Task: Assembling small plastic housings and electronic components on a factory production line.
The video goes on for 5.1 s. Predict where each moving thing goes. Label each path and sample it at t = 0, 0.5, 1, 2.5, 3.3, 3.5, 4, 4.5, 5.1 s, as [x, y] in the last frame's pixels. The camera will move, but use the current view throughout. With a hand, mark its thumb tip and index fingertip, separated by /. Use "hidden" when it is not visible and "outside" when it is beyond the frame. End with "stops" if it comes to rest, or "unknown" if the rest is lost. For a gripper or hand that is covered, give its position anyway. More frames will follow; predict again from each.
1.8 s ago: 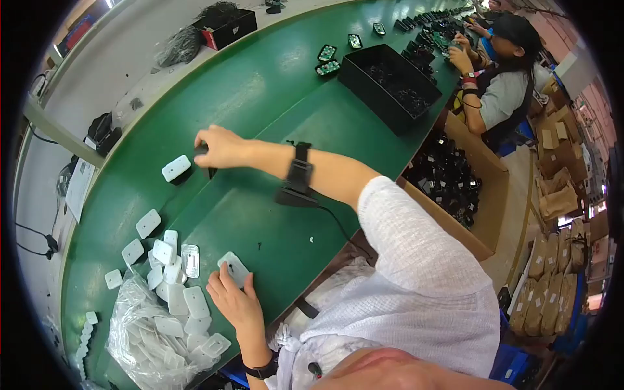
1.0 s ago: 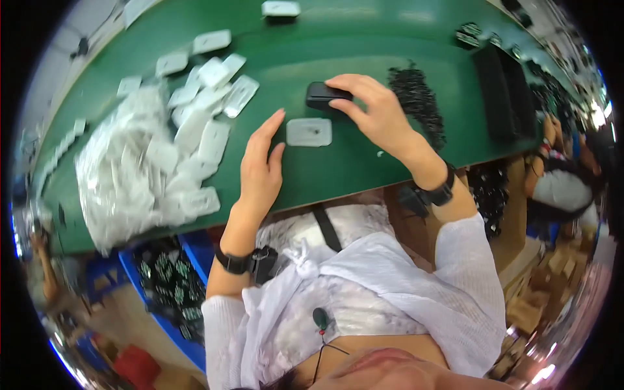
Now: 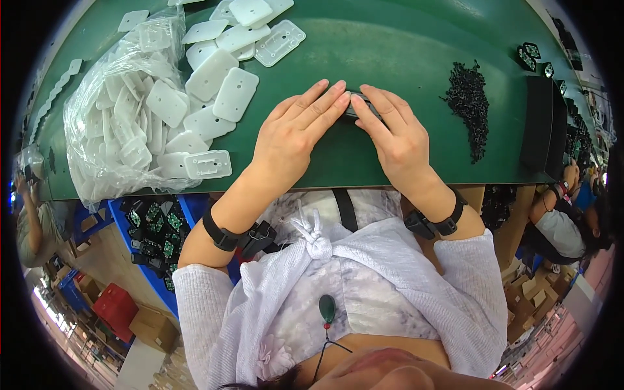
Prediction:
white plastic cover: [360, 99] [363, 94] [413, 16] outside stops
black plastic housing: [353, 103] [353, 76] outside outside stops
white plastic cover: [251, 9] [251, 9] [251, 9] [315, 52] [325, 52] [322, 54] [340, 58] [356, 67] [361, 67]
left hand: [315, 123]/[346, 95] [347, 105]/[340, 96] [340, 100]/[333, 78] [300, 49]/[309, 31] [310, 59]/[319, 35] [318, 59]/[319, 28] [330, 55]/[333, 43] [348, 66]/[366, 52] [348, 65]/[348, 46]
right hand: [367, 120]/[358, 97] [374, 100]/[374, 65] [413, 12]/outside [433, 88]/[439, 84] [421, 32]/[430, 33] [380, 19]/[383, 23] [391, 41]/[381, 23] [366, 65]/[367, 33] [376, 55]/[379, 50]

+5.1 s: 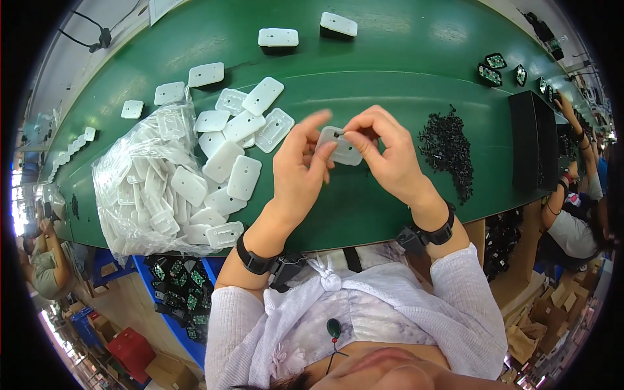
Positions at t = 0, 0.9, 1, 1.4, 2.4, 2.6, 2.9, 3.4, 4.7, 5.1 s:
white plastic cover: [340, 146] [331, 132] [332, 132] [336, 127] [350, 134] [342, 128] [316, 142] [314, 153] [332, 158] [332, 155]
black plastic housing: [489, 76] [489, 76] [489, 76] [489, 76] [489, 76] [489, 76] [489, 76] [463, 61] [351, 146] [323, 166]
small black plastic button: [342, 135] [337, 130] [331, 136] [330, 132] [333, 130] [333, 129] [316, 138] hidden [338, 159] [339, 154]
left hand: [331, 145]/[329, 127] [323, 136]/[321, 126] [325, 141]/[325, 131] [329, 139]/[330, 131] [339, 142]/[339, 140] [318, 128]/[328, 115] [296, 126]/[299, 124] [312, 138]/[301, 125] [302, 173]/[305, 141] [298, 174]/[318, 148]
right hand: [351, 134]/[354, 128] [350, 132]/[354, 126] [344, 136]/[350, 133] [343, 131]/[351, 131] [345, 143]/[355, 142] [341, 136]/[353, 132] [382, 101]/[395, 77] [456, 63]/[462, 52] [360, 140]/[351, 116] [344, 162]/[330, 142]

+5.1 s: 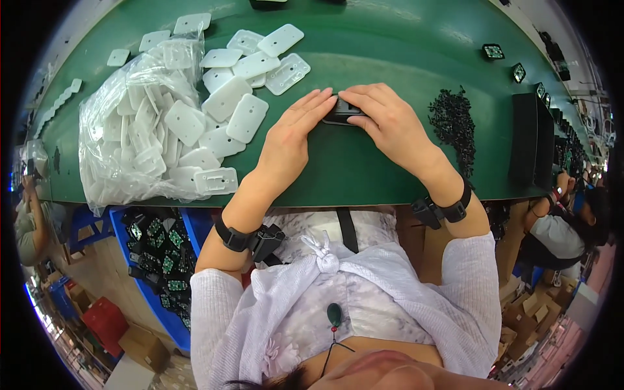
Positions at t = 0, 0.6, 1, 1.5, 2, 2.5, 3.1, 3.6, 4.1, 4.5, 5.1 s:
white plastic cover: [345, 107] [348, 97] [350, 91] [360, 89] [391, 5] outside outside stops
black plastic housing: [341, 111] [340, 112] [344, 78] [356, 73] outside [369, 7] [341, 1] stops
white plastic cover: [280, 40] [280, 40] [280, 40] [280, 40] [280, 40] [276, 43] [264, 37] [315, 58] [334, 82] [338, 94] [345, 107]
small black plastic button: [354, 106] [357, 96] [358, 91] hidden hidden hidden hidden hidden hidden hidden hidden
left hand: [305, 124]/[333, 98] [309, 133]/[332, 105] [338, 95]/[328, 87] [352, 93]/[345, 93] [331, 89]/[321, 63] [269, 66]/[271, 41] [251, 48]/[252, 34] [306, 49]/[310, 36] [325, 75]/[333, 69] [327, 79]/[328, 76] [331, 85]/[332, 86]
right hand: [356, 117]/[346, 94] [354, 121]/[341, 98] [370, 79]/[356, 65] [372, 85]/[368, 62] outside outside [424, 95]/[432, 85] [431, 86]/[429, 82] [387, 69]/[387, 66] [343, 76]/[343, 77] [351, 93]/[359, 88]

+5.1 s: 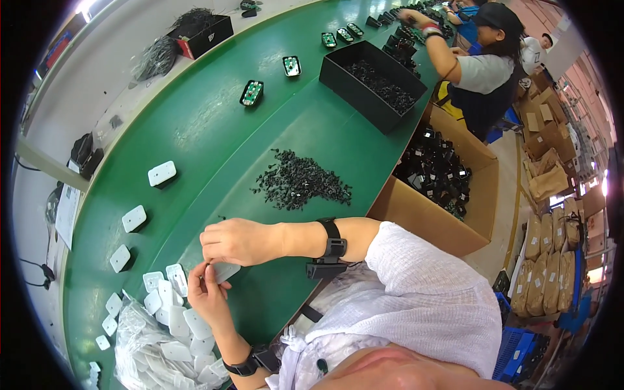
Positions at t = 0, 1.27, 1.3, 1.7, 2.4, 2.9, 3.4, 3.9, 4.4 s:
white plastic cover: [224, 270] [200, 262] [201, 262] [213, 257] [226, 271] [224, 267] [226, 267] [221, 258] [217, 259]
black plastic housing: [252, 94] [252, 94] [252, 94] [252, 94] [237, 107] [221, 126] [218, 169] [227, 176] [205, 217]
small black plastic button: hidden [205, 261] [206, 261] [216, 258] [224, 269] [223, 264] [223, 259] [222, 254] [220, 251]
left hand: [206, 265]/[209, 262] [205, 263]/[207, 261] [206, 263]/[208, 261] [211, 262]/[214, 256] [210, 264]/[209, 261] [244, 260]/[208, 257] [241, 269]/[211, 257] [230, 270]/[212, 250] [224, 267]/[204, 247]
right hand: [214, 264]/[214, 256] [209, 246]/[207, 232] [210, 247]/[207, 233] [220, 254]/[224, 243] [251, 102]/[237, 96] [214, 138]/[215, 112] [213, 150]/[206, 143] [236, 174]/[229, 155] [225, 205]/[207, 190]

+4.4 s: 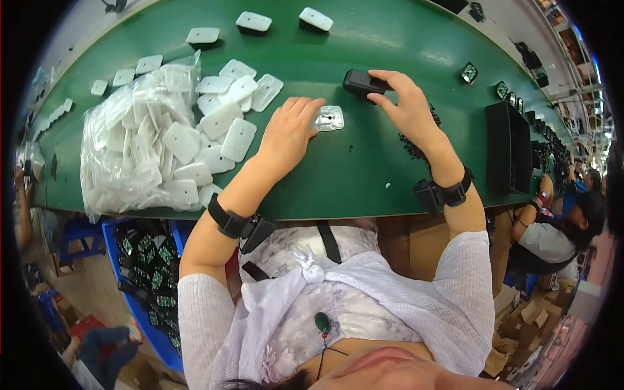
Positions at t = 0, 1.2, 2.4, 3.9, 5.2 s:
white plastic cover: [327, 118] hidden [360, 36] [345, 18] [345, 18]
black plastic housing: [364, 84] [330, 118] [353, 43] [338, 26] [338, 26]
white plastic cover: [266, 92] [266, 92] [266, 92] [270, 89] [332, 95]
left hand: [310, 130]/[320, 100] [310, 133]/[313, 107] [340, 125]/[338, 115] [266, 97]/[261, 73] [325, 110]/[326, 97]
right hand: [374, 96]/[374, 72] [336, 117]/[327, 98] [355, 30]/[352, 22] [347, 102]/[347, 94] [341, 110]/[344, 108]

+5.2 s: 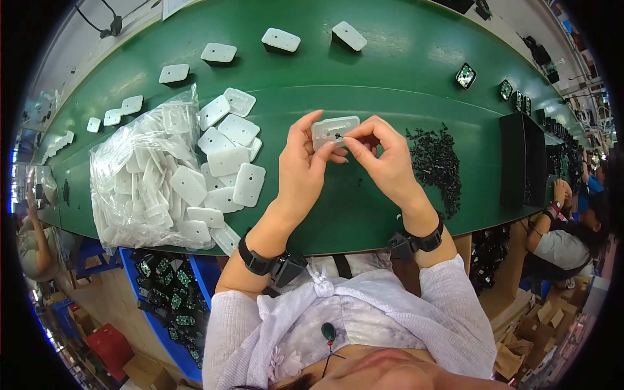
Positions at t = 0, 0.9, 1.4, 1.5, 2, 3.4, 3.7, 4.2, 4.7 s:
white plastic cover: [335, 133] [343, 138] [317, 140] [315, 154] [319, 152] [333, 136] [336, 137] [332, 142] hidden
black plastic housing: [465, 75] [465, 75] [465, 75] [456, 74] [410, 70] [363, 109] [369, 109] [338, 132] [329, 140]
small black plastic button: [338, 136] [338, 140] [311, 136] [312, 148] [315, 150] [334, 136] [338, 138] hidden hidden
left hand: [331, 141]/[331, 127] [333, 141]/[335, 142] [294, 132]/[296, 127] [303, 130]/[304, 129] [322, 165]/[319, 129] [318, 146]/[326, 118] [317, 142]/[325, 118] [302, 133]/[318, 113] [304, 143]/[323, 126]
right hand: [348, 142]/[350, 139] [345, 143]/[356, 128] [376, 92]/[384, 84] [436, 49]/[455, 48] [401, 71]/[405, 56] [361, 116]/[363, 99] [373, 112]/[376, 94] [354, 137]/[345, 117] [347, 144]/[336, 126]

